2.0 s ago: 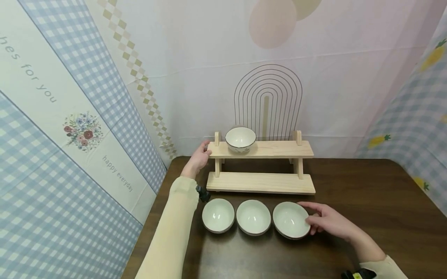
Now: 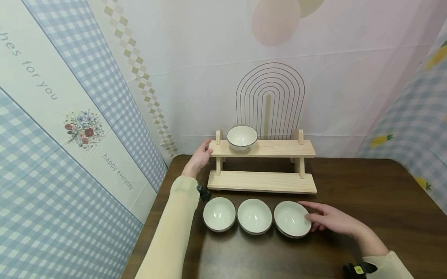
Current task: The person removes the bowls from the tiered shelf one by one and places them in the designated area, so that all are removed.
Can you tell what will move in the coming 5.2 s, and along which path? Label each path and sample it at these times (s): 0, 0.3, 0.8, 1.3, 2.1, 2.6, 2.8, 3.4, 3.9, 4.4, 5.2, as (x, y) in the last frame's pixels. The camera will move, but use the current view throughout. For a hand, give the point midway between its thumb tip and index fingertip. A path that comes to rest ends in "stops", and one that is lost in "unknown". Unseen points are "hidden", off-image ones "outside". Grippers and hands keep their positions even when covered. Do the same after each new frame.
white ceramic bowl with dark rim: (242, 139) (242, 139) (242, 139) (242, 139) (242, 139) (242, 139) (242, 139) (242, 138) (242, 140) (245, 140) (255, 143)
right hand: (303, 208) (305, 203) (299, 177) (277, 157) (259, 138) (256, 134) (256, 133) (256, 133) (256, 137) (259, 139) (268, 144)

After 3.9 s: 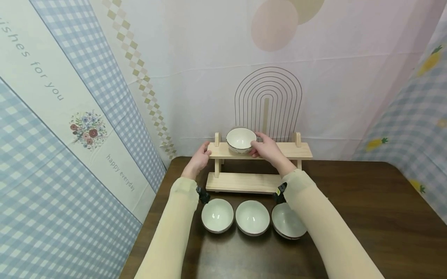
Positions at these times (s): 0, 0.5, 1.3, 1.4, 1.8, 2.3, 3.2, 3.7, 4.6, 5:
white ceramic bowl with dark rim: (241, 140) (243, 141) (253, 144) (255, 146) (264, 155) (279, 174) (299, 187) (307, 184) (326, 206) (330, 214)
right hand: (255, 137) (257, 140) (266, 144) (268, 146) (277, 154) (293, 170) (312, 183) (320, 179) (340, 200) (340, 206)

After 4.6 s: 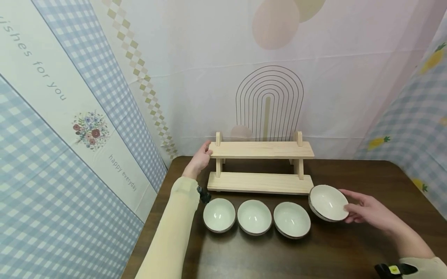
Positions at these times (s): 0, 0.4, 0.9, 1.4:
white ceramic bowl with dark rim: (328, 204) (333, 212) stops

